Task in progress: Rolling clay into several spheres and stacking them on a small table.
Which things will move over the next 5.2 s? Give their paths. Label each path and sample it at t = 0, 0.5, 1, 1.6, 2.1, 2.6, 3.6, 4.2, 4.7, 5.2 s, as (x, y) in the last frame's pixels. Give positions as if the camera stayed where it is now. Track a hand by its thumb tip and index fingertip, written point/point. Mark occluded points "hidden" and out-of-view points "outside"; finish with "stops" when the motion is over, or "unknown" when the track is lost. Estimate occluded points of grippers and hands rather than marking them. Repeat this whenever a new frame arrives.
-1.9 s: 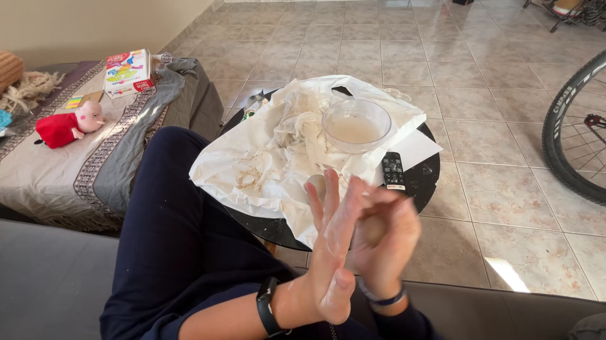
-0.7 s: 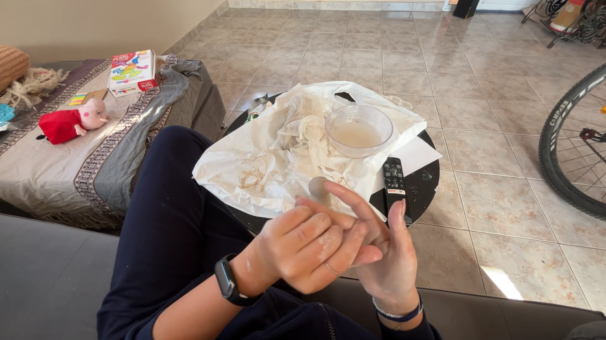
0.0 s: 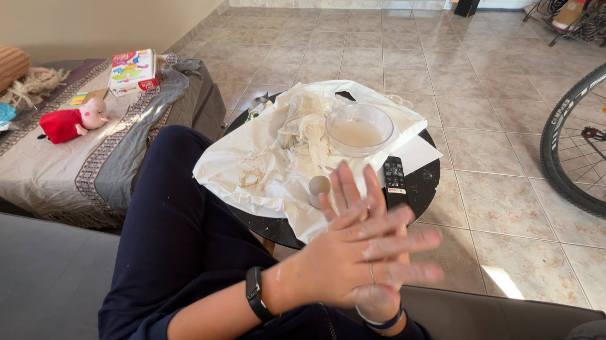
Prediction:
single clay ball: hidden hidden (362, 257) hidden hidden hidden hidden hidden (356, 252) (333, 236)
left hand: (399, 286)/(434, 264) (359, 231)/(384, 179) (360, 223)/(393, 198) (376, 241)/(384, 187) (370, 234)/(374, 176) (381, 244)/(399, 192) (377, 237)/(387, 191) (372, 223)/(373, 176) (349, 203)/(356, 160) (310, 188)/(325, 144)
right hand: (413, 218)/(366, 172) (381, 262)/(421, 210) (396, 269)/(445, 212) (415, 277)/(440, 195) (417, 270)/(445, 193) (397, 305)/(404, 215) (431, 291)/(450, 224) (410, 272)/(424, 206) (402, 293)/(402, 206) (394, 224)/(370, 170)

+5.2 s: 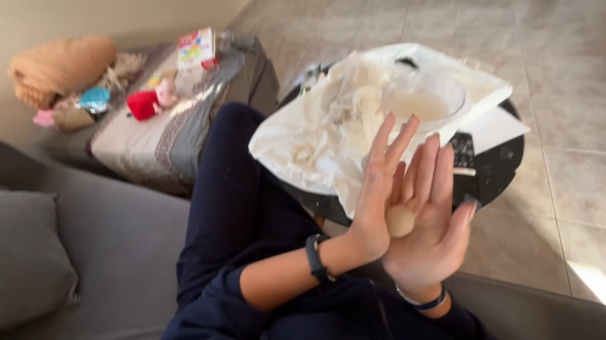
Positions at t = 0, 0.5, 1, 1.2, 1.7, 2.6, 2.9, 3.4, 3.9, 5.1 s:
left hand: (378, 168)/(394, 120) (452, 253)/(473, 199) (451, 237)/(464, 171) (462, 259)/(475, 174) (454, 244)/(489, 201) (391, 190)/(438, 133) (432, 225)/(439, 161) (415, 195)/(424, 149) (430, 216)/(435, 160) (487, 266)/(532, 219)
right hand: (475, 213)/(444, 150) (536, 213)/(498, 149) (532, 269)/(513, 169) (511, 295)/(518, 194) (530, 251)/(565, 187) (437, 284)/(439, 195) (439, 279)/(447, 187) (510, 262)/(513, 176) (481, 237)/(515, 177) (480, 286)/(510, 220)

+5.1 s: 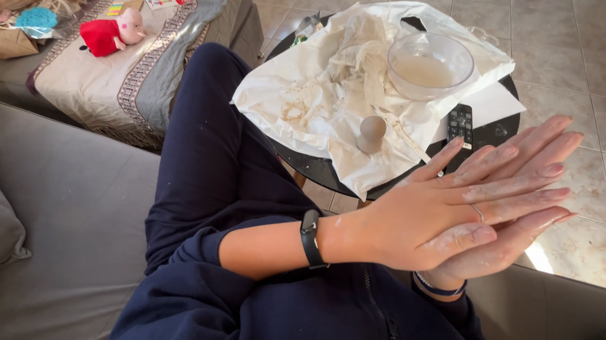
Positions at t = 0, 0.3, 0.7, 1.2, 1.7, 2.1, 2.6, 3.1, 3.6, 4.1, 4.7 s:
single clay ball: hidden hidden hidden hidden (405, 202) (439, 194) (484, 183) (533, 171) (484, 202) (444, 200) (417, 194)
left hand: (497, 242)/(551, 198) (481, 250)/(539, 208) (450, 201)/(500, 152) (477, 225)/(522, 174) (413, 143)/(453, 106) (444, 182)/(491, 154) (456, 187)/(492, 119) (557, 109)/(572, 50) (490, 189)/(488, 113) (447, 153)/(462, 101) (385, 123)/(410, 78)
right hand: (492, 261)/(526, 198) (491, 243)/(534, 197) (533, 200)/(534, 121) (556, 206)/(522, 115) (502, 212)/(492, 122) (524, 222)/(546, 148) (530, 206)/(517, 117) outside (540, 177)/(485, 126) (487, 191)/(474, 131) (428, 217)/(441, 147)

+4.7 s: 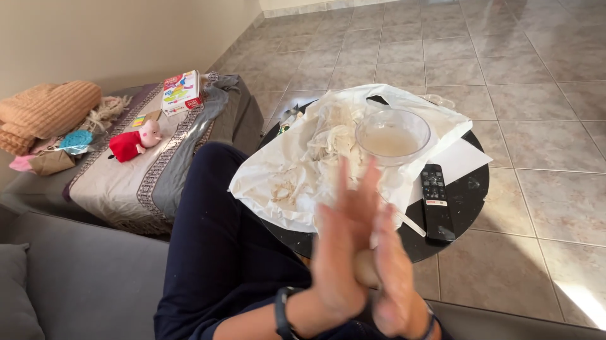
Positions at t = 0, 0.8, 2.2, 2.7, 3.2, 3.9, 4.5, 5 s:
single clay ball: (367, 268) (410, 211) hidden (377, 238) hidden hidden hidden hidden
left hand: (321, 209)/(344, 162) (398, 256)/(385, 200) (364, 231)/(370, 210) (384, 256)/(381, 221) (398, 281)/(409, 265) (390, 297)/(408, 264) (405, 279)/(379, 204) (346, 226)/(378, 195)
right hand: (385, 289)/(384, 218) (453, 208)/(430, 188) (381, 225)/(381, 182) (408, 226)/(394, 181) (441, 226)/(430, 182) (442, 210)/(415, 216) (429, 269)/(457, 219) (463, 320)/(459, 230)

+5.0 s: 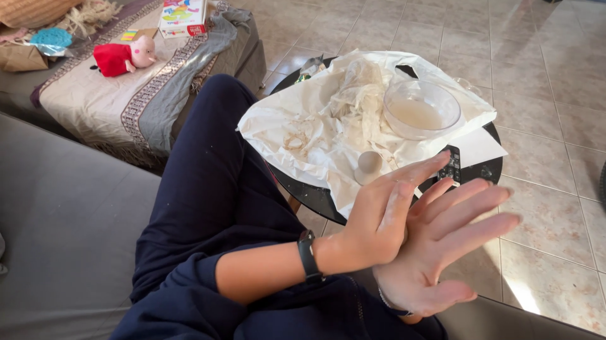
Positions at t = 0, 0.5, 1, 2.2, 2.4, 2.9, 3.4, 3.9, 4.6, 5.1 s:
single clay ball: hidden hidden (384, 220) (451, 209) (445, 209) (429, 210) (404, 182) (421, 189) (411, 184) (404, 181)
left hand: (406, 184)/(438, 162) (424, 215)/(445, 185) (376, 168)/(392, 110) (423, 211)/(452, 199) (447, 245)/(471, 206) (432, 230)/(451, 194) (406, 197)/(413, 167) (415, 203)/(415, 132) (392, 170)/(416, 161) (401, 178)/(411, 161)
right hand: (482, 292)/(501, 212) (490, 230)/(504, 168) (476, 282)/(509, 215) (468, 190)/(458, 192) (471, 183)/(449, 177) (482, 173)/(430, 140) (431, 194)/(423, 163) (416, 209)/(420, 164) (439, 184)/(423, 167) (431, 177)/(417, 160)

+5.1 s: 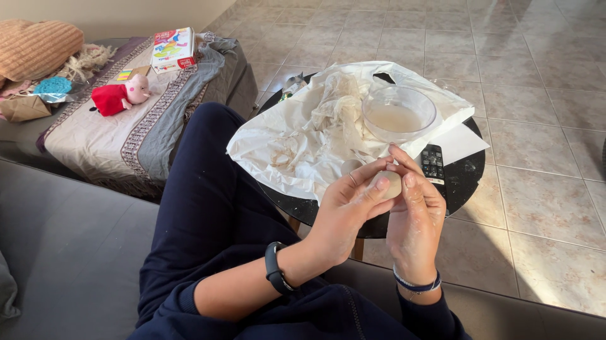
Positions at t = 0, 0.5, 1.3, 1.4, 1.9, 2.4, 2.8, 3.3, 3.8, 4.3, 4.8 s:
single clay ball: (387, 185) (404, 200) (425, 211) (430, 212) (433, 181) (440, 197) (414, 175) (420, 169) (407, 167) (412, 175) (406, 175)
two joined clay balls: (351, 168) (351, 168) (351, 168) (351, 168) (351, 168) (351, 175) (349, 176) (355, 154) (364, 169) (370, 179) (366, 173)
left hand: (382, 182)/(393, 164) (408, 242)/(407, 163) (416, 247)/(433, 202) (409, 232)/(413, 192) (370, 190)/(365, 140) (363, 195)/(366, 148) (358, 192)/(361, 159) (347, 150)/(353, 130) (374, 183)/(367, 143) (385, 195)/(381, 160) (380, 190)/(374, 147)
right hand: (413, 178)/(398, 163) (433, 187)/(409, 169) (460, 172)/(433, 186) (466, 174)/(440, 202) (457, 161)/(438, 151) (473, 161)/(449, 191) (445, 158)/(423, 166) (414, 178)/(425, 153) (419, 178)/(418, 132) (420, 185)/(427, 136) (456, 168)/(426, 131)

